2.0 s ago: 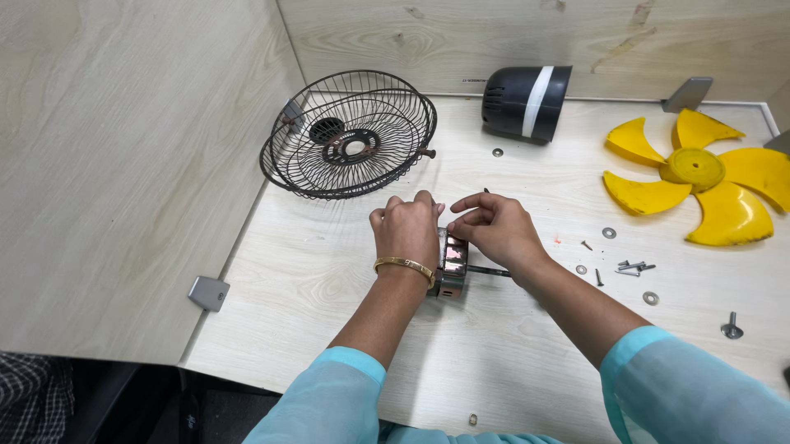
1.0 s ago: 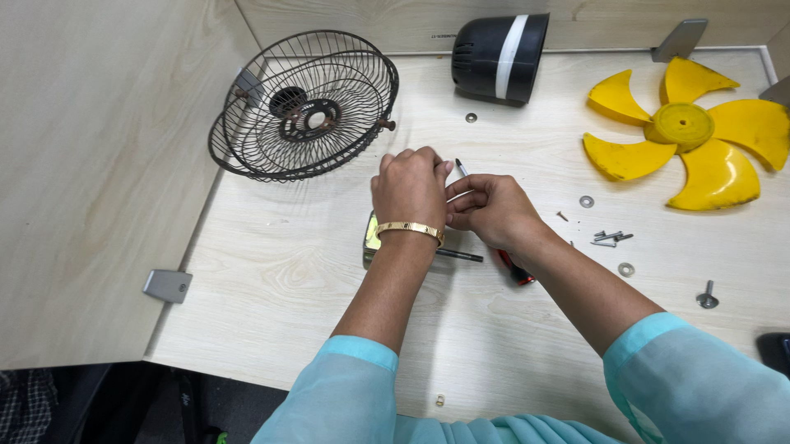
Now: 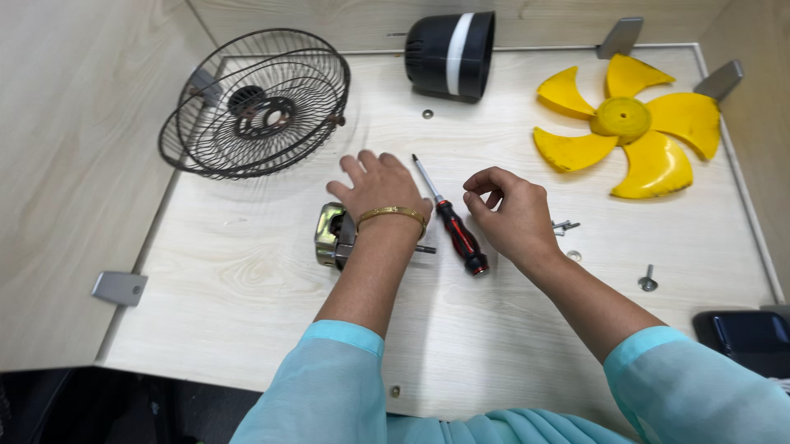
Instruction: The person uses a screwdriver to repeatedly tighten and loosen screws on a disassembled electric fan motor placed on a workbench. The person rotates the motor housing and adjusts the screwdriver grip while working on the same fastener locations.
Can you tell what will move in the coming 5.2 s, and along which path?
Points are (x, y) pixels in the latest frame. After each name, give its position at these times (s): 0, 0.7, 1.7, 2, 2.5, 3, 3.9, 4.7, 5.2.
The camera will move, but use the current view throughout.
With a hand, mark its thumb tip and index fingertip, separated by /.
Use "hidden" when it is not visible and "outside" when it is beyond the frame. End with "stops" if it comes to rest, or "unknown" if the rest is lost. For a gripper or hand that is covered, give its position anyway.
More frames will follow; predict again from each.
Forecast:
metal fan motor with shaft: (346, 238) (350, 206) (348, 207) (352, 210) (350, 215) (352, 208) (349, 208) (352, 210) (348, 227)
red and black screwdriver: (452, 222) (430, 194) (410, 230) (411, 226) (406, 229) (412, 219) (410, 239) stops
left hand: (425, 211)/(381, 171) (379, 232)/(317, 151) (375, 219)/(336, 173) (377, 221)/(342, 178) (372, 225)/(344, 182) (370, 225)/(342, 184) (372, 227)/(343, 184) (373, 226)/(340, 187) (379, 225)/(338, 180)
right hand: (466, 198)/(468, 189) (435, 197)/(442, 176) (407, 234)/(418, 231) (406, 229)/(422, 231) (407, 246)/(429, 234) (412, 224)/(427, 223) (404, 212)/(410, 222) (409, 216)/(404, 218) (405, 230)/(407, 219)

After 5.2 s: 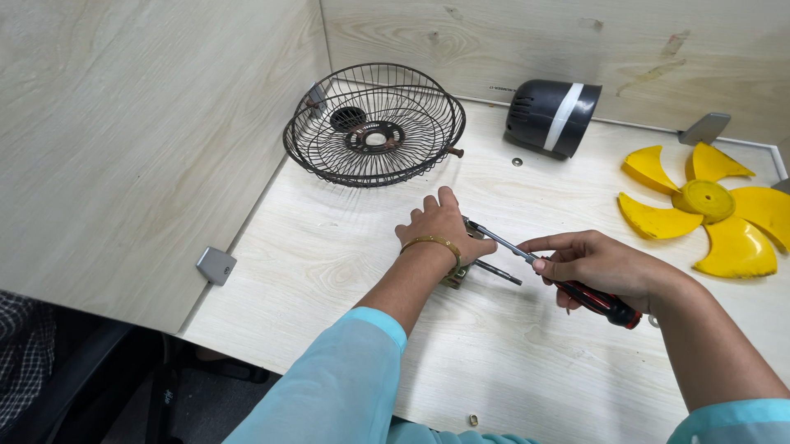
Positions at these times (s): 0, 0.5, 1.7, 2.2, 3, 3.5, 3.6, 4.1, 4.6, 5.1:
red and black screwdriver: (558, 276) (561, 271) (556, 251) (551, 269) (551, 269) (553, 267) (551, 266) (552, 259) (551, 268) (550, 255)
right hand: (528, 265)/(519, 254) (533, 250)/(524, 254) (538, 235)/(525, 221) (527, 262)/(522, 252) (528, 262)/(522, 251) (531, 258)/(523, 249) (530, 256)/(524, 250) (531, 257)/(527, 245) (529, 261)/(524, 253) (529, 266)/(530, 245)

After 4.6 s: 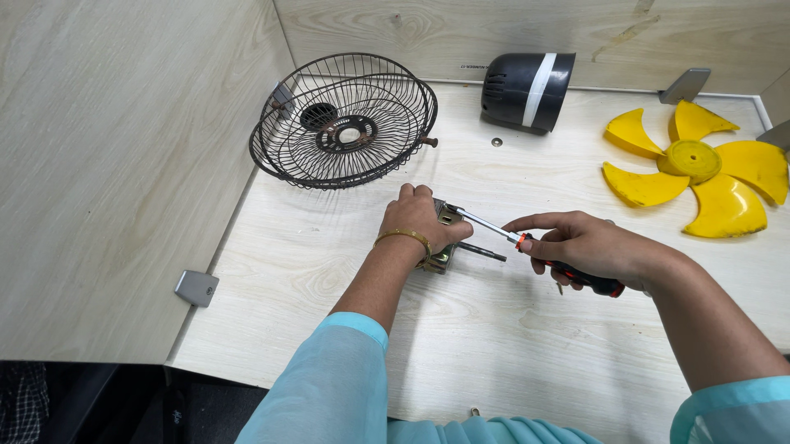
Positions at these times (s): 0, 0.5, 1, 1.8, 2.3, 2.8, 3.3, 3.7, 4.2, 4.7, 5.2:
right hand: (512, 245)/(509, 237) (513, 249)/(514, 228) (493, 244)/(506, 253) (517, 231)/(497, 232) (520, 240)/(500, 235) (524, 221)/(507, 234) (513, 217)/(513, 247) (512, 237)/(505, 236) (511, 229)/(503, 233) (508, 222)/(503, 240) (506, 215)/(507, 247)

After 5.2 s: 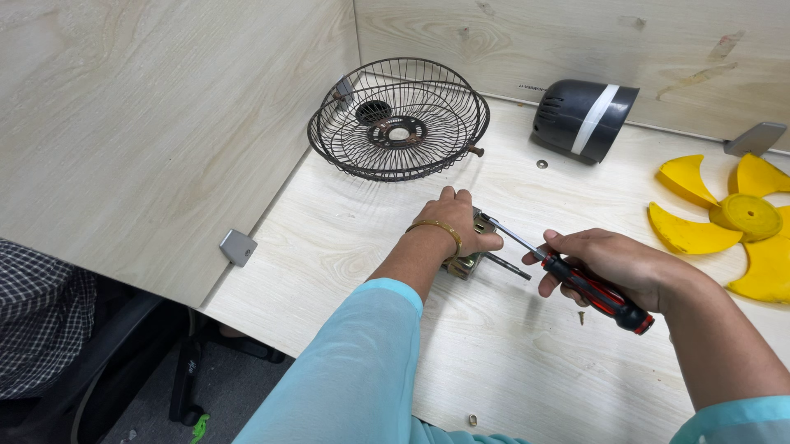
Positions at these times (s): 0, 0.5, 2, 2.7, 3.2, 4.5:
left hand: (496, 248)/(463, 209) (497, 249)/(463, 207) (463, 206)/(462, 217) (464, 213)/(464, 217) (465, 211)/(459, 220) (460, 218)/(461, 230)
right hand: (541, 235)/(535, 268) (526, 265)/(537, 258) (455, 224)/(483, 203) (477, 229)/(489, 227) stops

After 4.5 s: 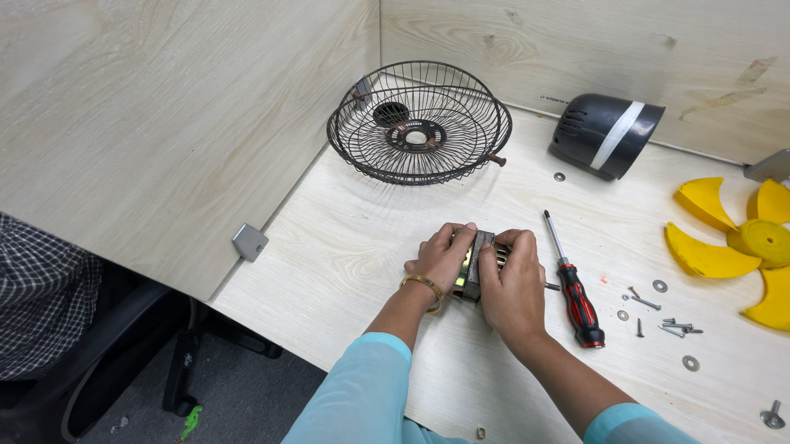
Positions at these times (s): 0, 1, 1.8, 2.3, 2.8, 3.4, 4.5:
left hand: (475, 229)/(473, 241) (478, 225)/(473, 235) (481, 223)/(472, 236) (473, 219)/(477, 220) (478, 223)/(478, 225) (484, 222)/(484, 227) (487, 220)/(488, 230)

